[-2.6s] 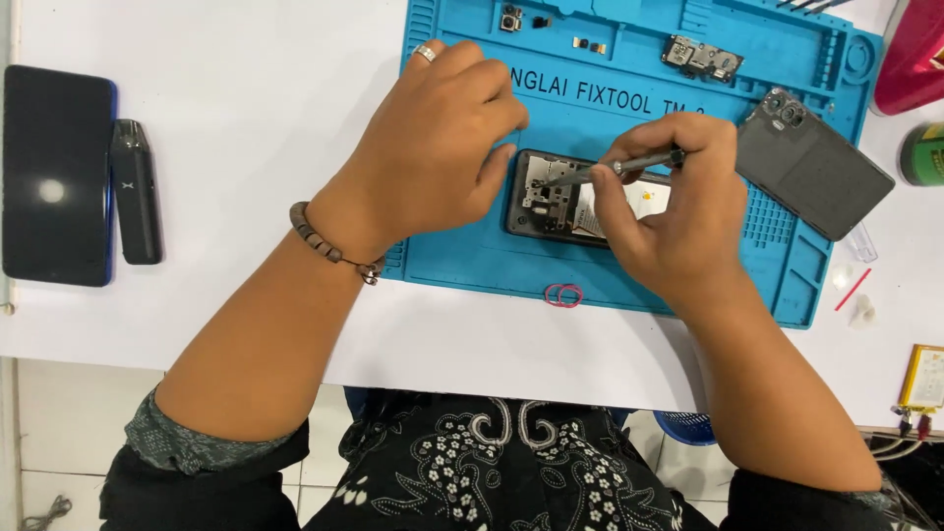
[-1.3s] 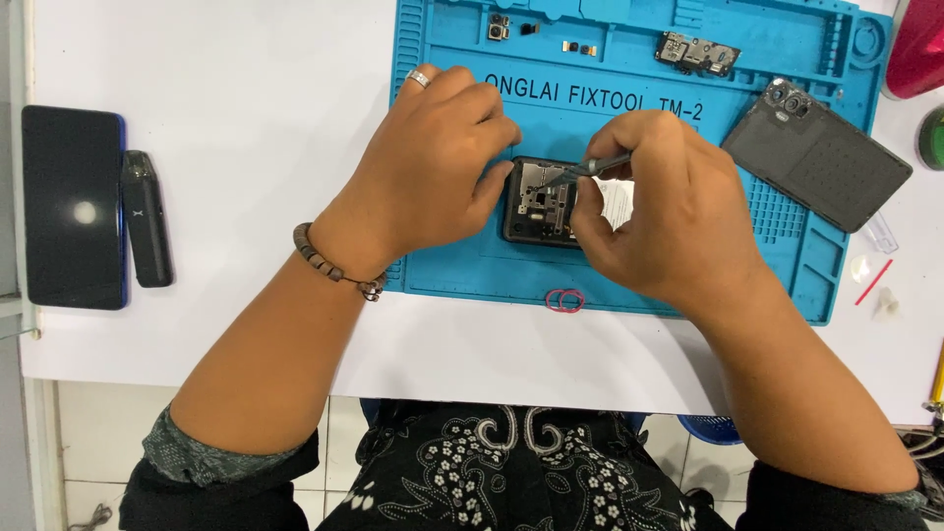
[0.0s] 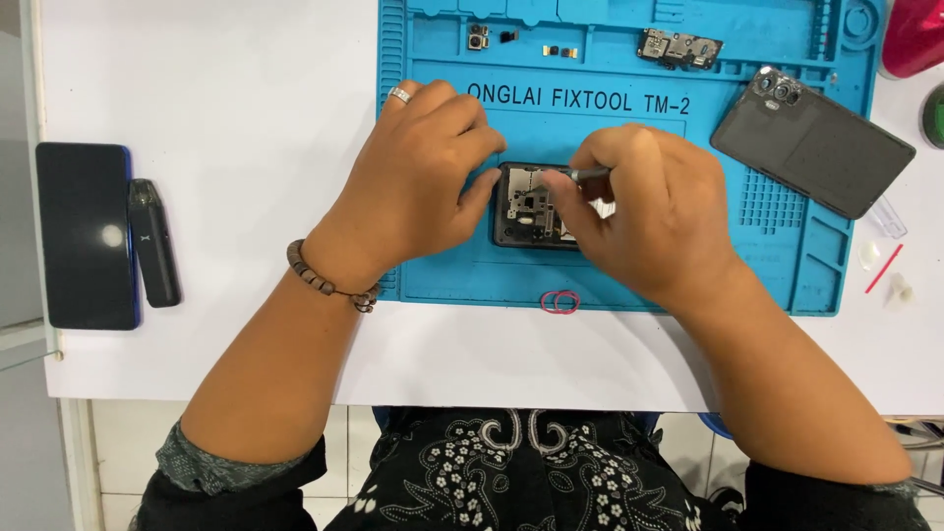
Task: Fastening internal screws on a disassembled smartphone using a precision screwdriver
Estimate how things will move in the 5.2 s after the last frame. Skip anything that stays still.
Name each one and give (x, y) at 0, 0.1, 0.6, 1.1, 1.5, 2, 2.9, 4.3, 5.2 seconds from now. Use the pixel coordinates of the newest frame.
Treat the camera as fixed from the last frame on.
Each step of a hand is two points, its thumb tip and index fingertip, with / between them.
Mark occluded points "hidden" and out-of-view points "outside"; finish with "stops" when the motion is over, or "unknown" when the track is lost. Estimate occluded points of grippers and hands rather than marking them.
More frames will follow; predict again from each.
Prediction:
gray precision screwdriver: (572, 176) (570, 178) (574, 179) (572, 177) (577, 174) (578, 172) (601, 154) (585, 159) (575, 168)
left hand: (495, 170)/(493, 155) (493, 170)/(495, 153) (495, 169)/(497, 152) (498, 169)/(496, 152) (496, 172)/(495, 154) (495, 171)/(496, 155) (515, 186)/(512, 185) (377, 133)/(401, 127) (458, 149)/(454, 138)
right hand: (551, 170)/(590, 165) (569, 177)/(582, 166) (561, 174)/(585, 162) (559, 175)/(585, 165) (546, 180)/(595, 156) (546, 181)/(601, 153) (592, 161)/(639, 133) (577, 163)/(615, 132) (565, 174)/(591, 143)

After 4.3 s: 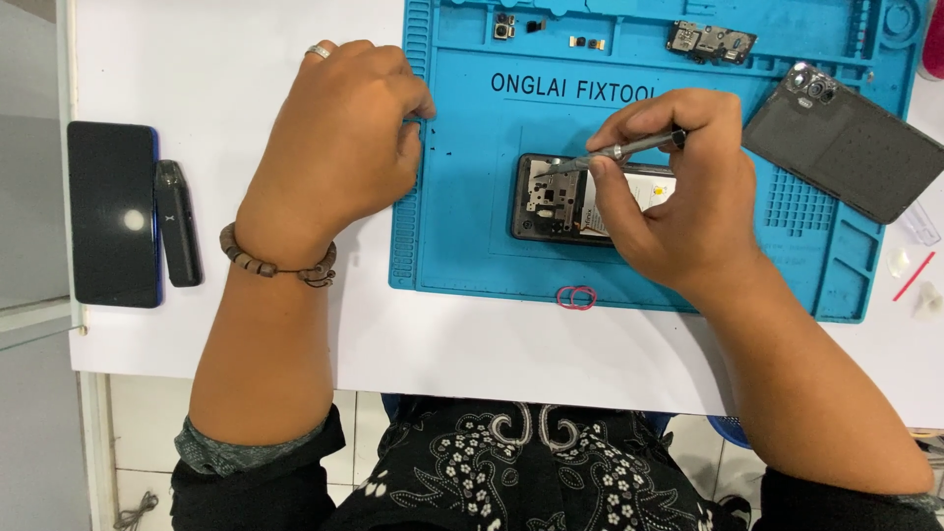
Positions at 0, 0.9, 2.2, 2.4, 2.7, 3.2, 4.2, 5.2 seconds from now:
gray precision screwdriver: (611, 153) (599, 163) (571, 186) (596, 173) (584, 194) hidden hidden hidden
left hand: (400, 122)/(424, 117) (480, 141)/(478, 129) (499, 157)/(496, 139) (500, 156)/(494, 139) (503, 158)/(497, 140) (497, 157)/(503, 136) (476, 161)/(476, 126) (455, 156)/(475, 128)
right hand: (602, 157)/(643, 126) (589, 168)/(618, 137) (601, 186)/(588, 181) (550, 181)/(614, 159) (579, 179)/(588, 189) (575, 178)/(588, 186) (602, 156)/(611, 182) (510, 176)/(524, 132)

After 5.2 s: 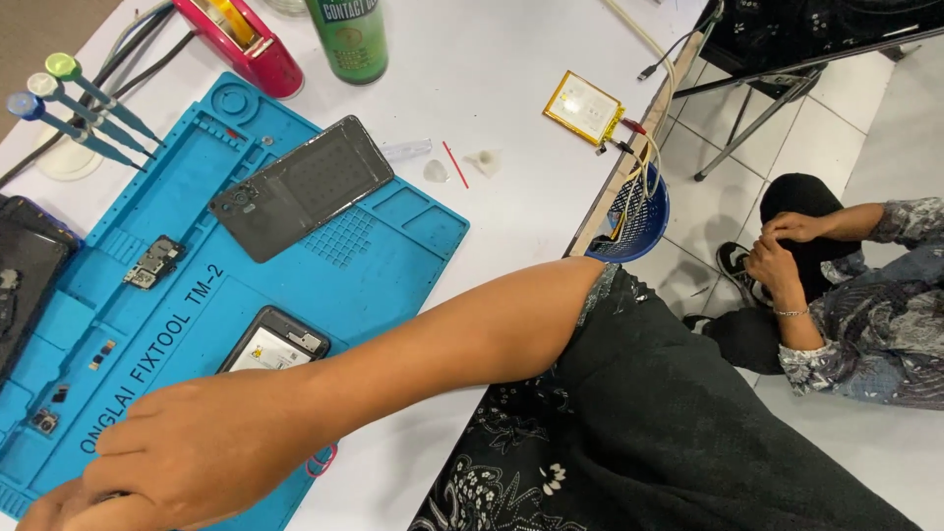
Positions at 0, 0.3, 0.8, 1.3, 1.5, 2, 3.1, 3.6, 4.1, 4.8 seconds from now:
gray precision screwdriver: hidden hidden (164, 433) (132, 452) (120, 469) (133, 454) (86, 442) (102, 446) (117, 450) hidden
left hand: (144, 503)/(135, 468) (173, 487)/(147, 454) (144, 454)/(112, 483) (133, 472)/(108, 496) (134, 475)/(106, 504) (141, 470)/(112, 494) (114, 479)/(110, 498) (90, 520)/(109, 530) (110, 487)/(109, 510) (118, 489)/(105, 477)
right hand: outside/(63, 530) (141, 485)/(149, 491) (159, 457)/(170, 412) (135, 479)/(128, 428) (133, 465)/(105, 468) (147, 456)/(121, 450) (91, 437)/(63, 427) (106, 443)/(69, 437) (116, 472)/(115, 437) (54, 512)/(72, 496)

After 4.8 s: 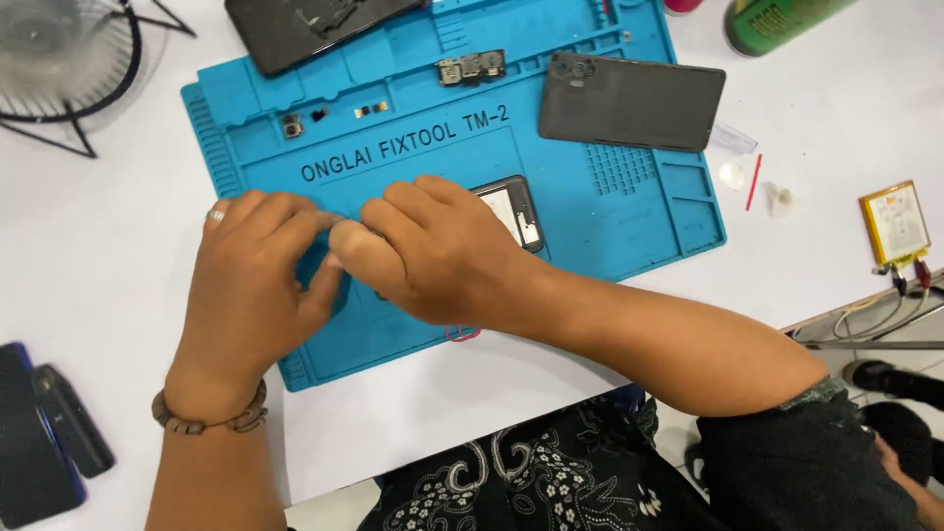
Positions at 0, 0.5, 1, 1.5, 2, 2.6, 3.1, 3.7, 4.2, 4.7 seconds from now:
gray precision screwdriver: hidden hidden (352, 240) (365, 232) (367, 233) (368, 228) (378, 216) (377, 202) (382, 207) (365, 217)
left hand: (341, 250)/(335, 231) (340, 251)/(333, 230) (326, 247)/(312, 233) (328, 248)/(313, 236) (327, 248)/(311, 240) (326, 247)/(308, 245) (350, 258)/(329, 243) (286, 243)/(279, 269) (296, 244)/(287, 250) (337, 248)/(333, 237)
right hand: (344, 239)/(359, 237) (340, 256)/(360, 221) (362, 240)/(347, 232) (383, 235)/(364, 225) (381, 235)/(364, 228) (385, 234)/(365, 218) (371, 218)/(385, 191) (368, 203)/(384, 176) (361, 214)/(391, 187) (360, 235)/(362, 204)

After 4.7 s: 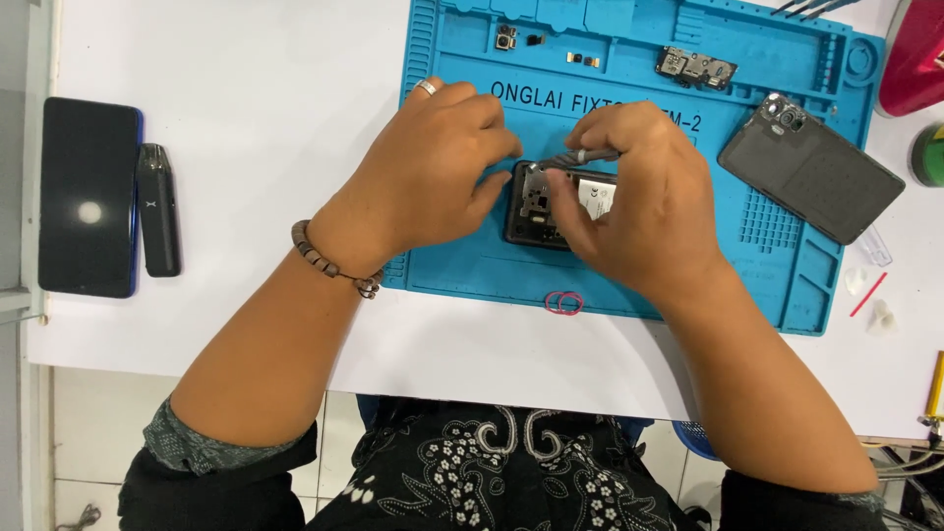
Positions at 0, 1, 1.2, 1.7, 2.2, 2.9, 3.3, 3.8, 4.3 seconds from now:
left hand: (506, 174)/(507, 162) (506, 180)/(495, 177) (504, 179)/(498, 174) (505, 182)/(505, 168) (506, 181)/(504, 167) (504, 181)/(502, 171) stops
right hand: (552, 171)/(590, 142) (556, 168)/(587, 134) (551, 142)/(598, 135) (538, 137)/(595, 137) (536, 146)/(595, 127) (554, 149)/(582, 134) (536, 148)/(593, 136) (532, 157)/(590, 126) (535, 147)/(597, 132)

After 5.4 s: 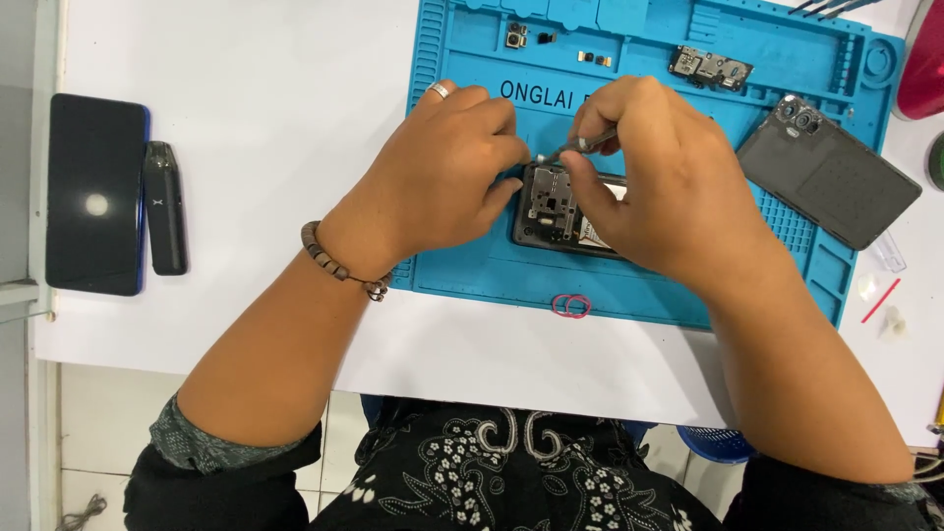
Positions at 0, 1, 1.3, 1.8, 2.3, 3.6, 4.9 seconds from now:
gray precision screwdriver: (580, 145) (677, 169) (646, 195) (643, 191) (613, 208) (626, 205) (625, 203)
left hand: (514, 182)/(510, 171) (478, 147)/(471, 146) (449, 139)/(453, 160) (497, 160)/(488, 148) (506, 159)/(493, 145) (509, 166)/(502, 149) (510, 167)/(504, 147)
right hand: (575, 158)/(593, 135) (673, 164)/(723, 150) (637, 192)/(680, 172) (629, 188)/(673, 169) (621, 214)/(623, 203) (592, 200)/(648, 200) (627, 199)/(644, 191)

